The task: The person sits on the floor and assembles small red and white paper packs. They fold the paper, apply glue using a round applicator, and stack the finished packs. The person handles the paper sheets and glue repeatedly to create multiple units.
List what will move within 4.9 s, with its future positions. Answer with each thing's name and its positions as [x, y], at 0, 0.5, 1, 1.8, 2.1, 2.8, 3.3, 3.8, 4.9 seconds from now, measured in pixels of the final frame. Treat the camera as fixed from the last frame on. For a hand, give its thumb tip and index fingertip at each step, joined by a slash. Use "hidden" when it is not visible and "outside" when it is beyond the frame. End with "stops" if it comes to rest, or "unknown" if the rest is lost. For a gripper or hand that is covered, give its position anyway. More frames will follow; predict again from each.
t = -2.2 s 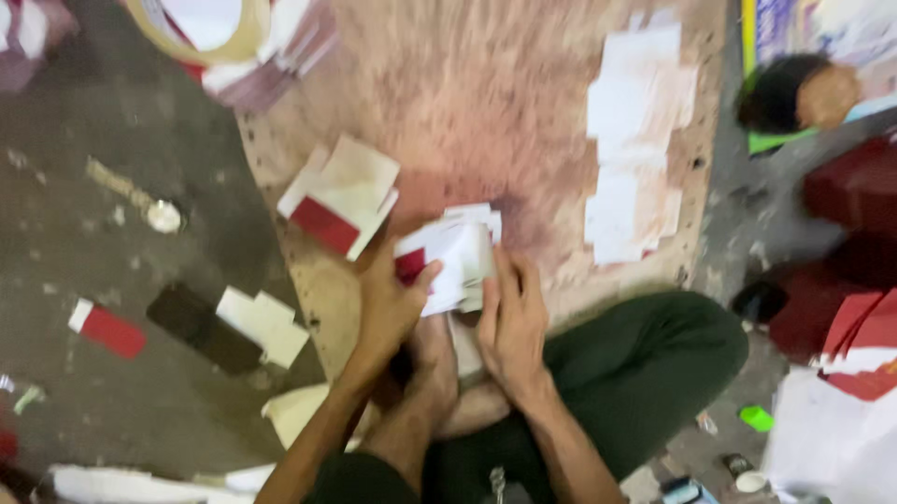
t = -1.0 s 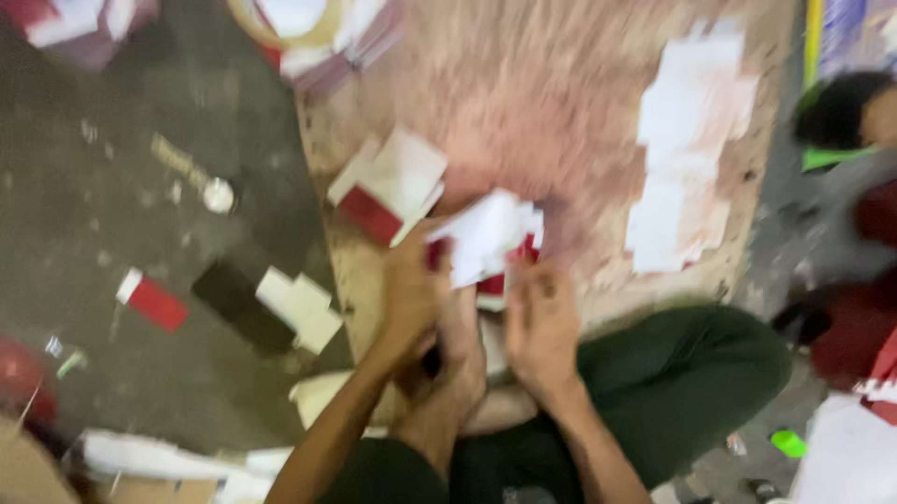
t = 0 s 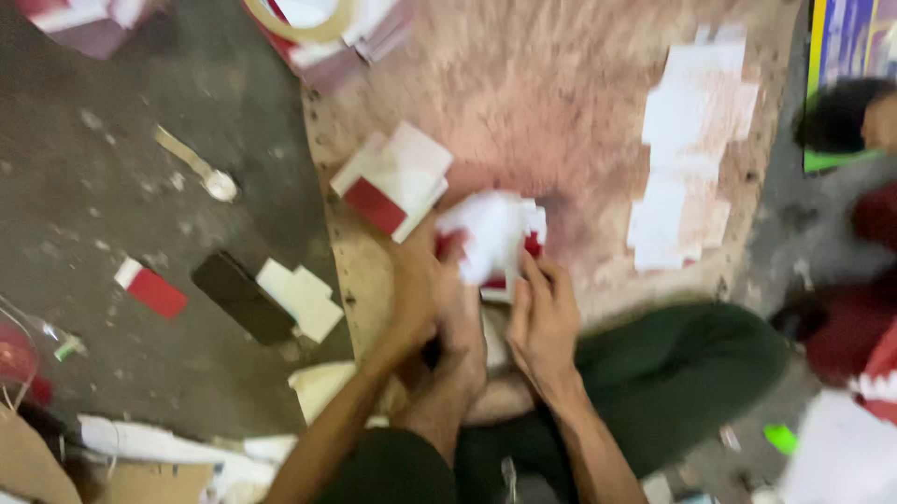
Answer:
bunch of white and red paper blanks: [479, 238] [501, 240] [468, 221] [484, 236] [487, 237] [493, 252] [472, 207] [500, 260] hidden
stack of folded red paper packs: [519, 252] [519, 252] [519, 252] [519, 252] [519, 252] [519, 252] [519, 252] [519, 252] [463, 230]
left hand: [484, 260]/[460, 225] [477, 227]/[443, 176] [464, 257]/[461, 245] [483, 260]/[458, 226] [489, 251]/[464, 225] [474, 246]/[461, 224] [469, 242]/[461, 214] [480, 259]/[457, 228] [490, 281]/[500, 220]
right hand: [518, 269]/[519, 250] [511, 269]/[519, 250] [517, 309]/[524, 289] [519, 299]/[535, 270] [541, 289]/[549, 271] [516, 303]/[536, 273] [511, 303]/[530, 282] [517, 310]/[525, 287] [539, 209]/[534, 192]

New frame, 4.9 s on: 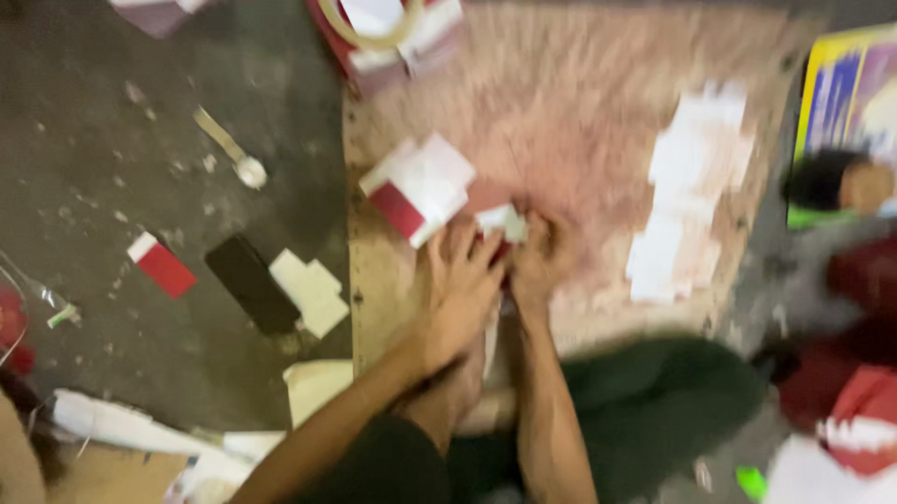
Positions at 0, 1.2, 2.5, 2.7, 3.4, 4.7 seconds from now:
stack of white and red paper blanks: [418, 189] [497, 235] [508, 288] [485, 254] [484, 288] [435, 248]
stack of folded red paper packs: [496, 246] [549, 296] stops
left hand: [498, 303]/[513, 247] [468, 265]/[470, 237] [482, 296]/[483, 263] [470, 282]/[478, 261] [455, 270]/[451, 238] [415, 261]/[418, 241]
right hand: [557, 237]/[552, 222] [516, 240]/[520, 224] [542, 317]/[541, 295] [534, 321]/[540, 297] [516, 312]/[522, 288] [513, 309]/[519, 287]

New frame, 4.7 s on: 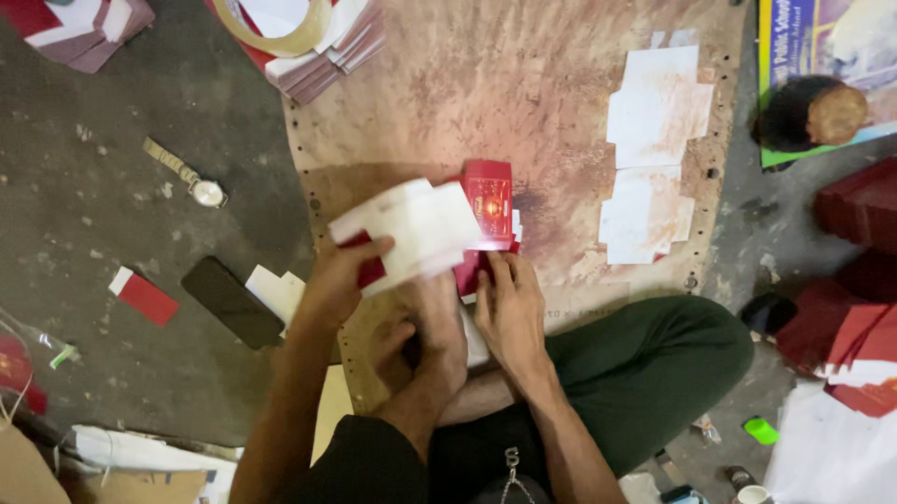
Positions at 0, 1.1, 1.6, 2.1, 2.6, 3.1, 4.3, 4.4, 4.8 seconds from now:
stack of white and red paper blanks: [406, 235] [438, 195] [444, 252] [455, 250] [426, 223] [454, 264] [438, 215] [434, 225] [454, 267]
left hand: [388, 251]/[390, 231] [408, 225]/[410, 202] [435, 246]/[428, 222] [433, 253]/[423, 218] [422, 254]/[427, 232] [448, 267]/[436, 233] [437, 239]/[431, 230] [444, 247]/[431, 223] [452, 267]/[442, 238]
right hand: [490, 283]/[491, 260] [510, 284]/[529, 262] [495, 305]/[501, 281] [500, 296]/[507, 264] [481, 296]/[509, 270] [502, 286]/[501, 272] [479, 303]/[506, 276] [490, 295]/[503, 279] [504, 290]/[505, 272]

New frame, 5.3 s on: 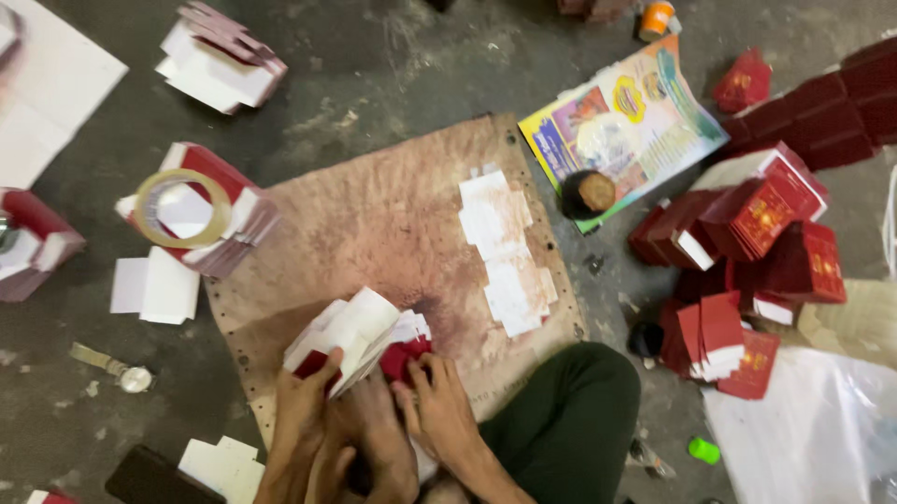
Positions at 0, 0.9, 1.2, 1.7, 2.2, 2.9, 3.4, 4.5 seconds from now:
stack of white and red paper blanks: [341, 340] [370, 365] [387, 346] [357, 341] [352, 346] [388, 360] [361, 354] [345, 342]
left hand: [355, 362]/[353, 344] [368, 358]/[338, 339] [379, 373]/[354, 350] [365, 355]/[362, 343] [354, 347]/[347, 345] [386, 372]/[366, 356] [358, 349]/[340, 337] [345, 344]/[338, 338]
right hand: [407, 389]/[416, 364] [409, 390]/[412, 361] [407, 362]/[412, 344] [405, 377]/[408, 355] [403, 388]/[406, 359] [405, 375]/[404, 352] [399, 380]/[401, 356] [402, 387]/[402, 366]

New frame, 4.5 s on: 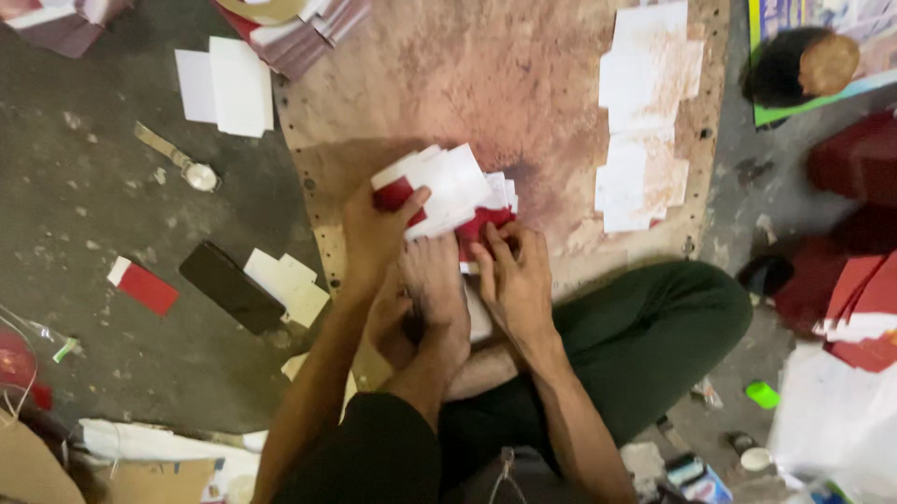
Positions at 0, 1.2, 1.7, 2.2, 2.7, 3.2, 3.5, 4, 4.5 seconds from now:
stack of white and red paper blanks: [432, 190] [451, 226] hidden hidden hidden hidden hidden hidden hidden
stack of folded red paper packs: [484, 221] [484, 221] [461, 228] [420, 245] [453, 190] [497, 265] [553, 307] [507, 293] [565, 293]
left hand: [432, 193]/[424, 181] [452, 227]/[425, 215] [456, 227]/[450, 197] [484, 263]/[488, 217] [476, 253]/[448, 173] [465, 240]/[480, 200] [429, 207]/[426, 180] [467, 223]/[473, 209] [519, 254]/[533, 193]
right hand: [484, 263]/[491, 241] [480, 255]/[488, 235] [493, 260]/[488, 235] [559, 213]/[549, 203] [512, 230]/[532, 209] [480, 256]/[515, 217] [498, 281]/[537, 230] [502, 245]/[506, 218] [566, 213]/[540, 182]

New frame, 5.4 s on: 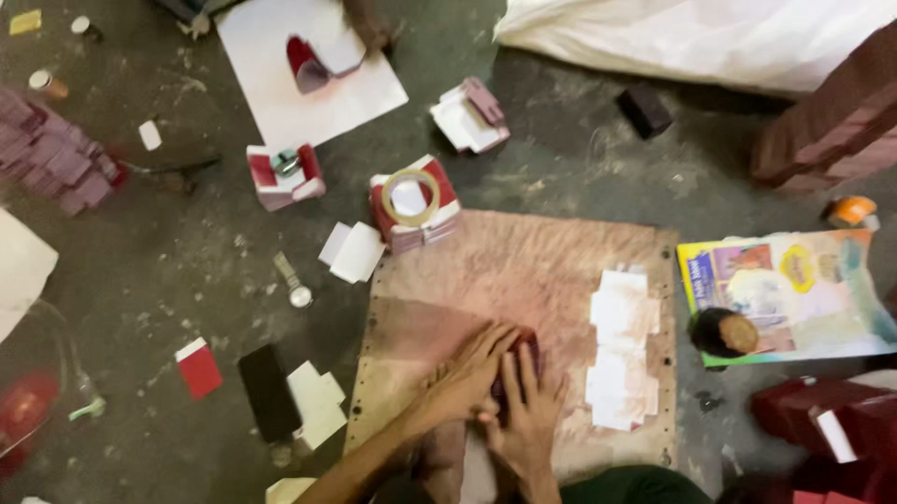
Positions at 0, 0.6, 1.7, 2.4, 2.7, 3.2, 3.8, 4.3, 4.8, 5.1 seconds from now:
stack of folded red paper packs: [516, 370] [458, 376] [475, 311] [472, 318] [474, 330] [469, 326] [468, 320] [469, 311] stops
single folded red paper pack: hidden hidden hidden hidden hidden hidden hidden [479, 345] [495, 336] [506, 348]
left hand: [503, 418]/[518, 343] [473, 383]/[468, 354] [482, 339]/[460, 290] [479, 333]/[469, 301] [471, 335]/[459, 304] [466, 338]/[451, 303] [468, 332]/[453, 305] [467, 328]/[451, 300] [467, 328]/[466, 320] [465, 326]/[462, 317]
right hand: [480, 419]/[514, 365] [490, 363]/[490, 343] [526, 329]/[508, 297] [482, 344]/[510, 314] [472, 354]/[521, 316] [467, 371]/[497, 340] [470, 369]/[488, 340] [498, 340]/[502, 336] [527, 344]/[529, 337] [535, 356]/[536, 353]

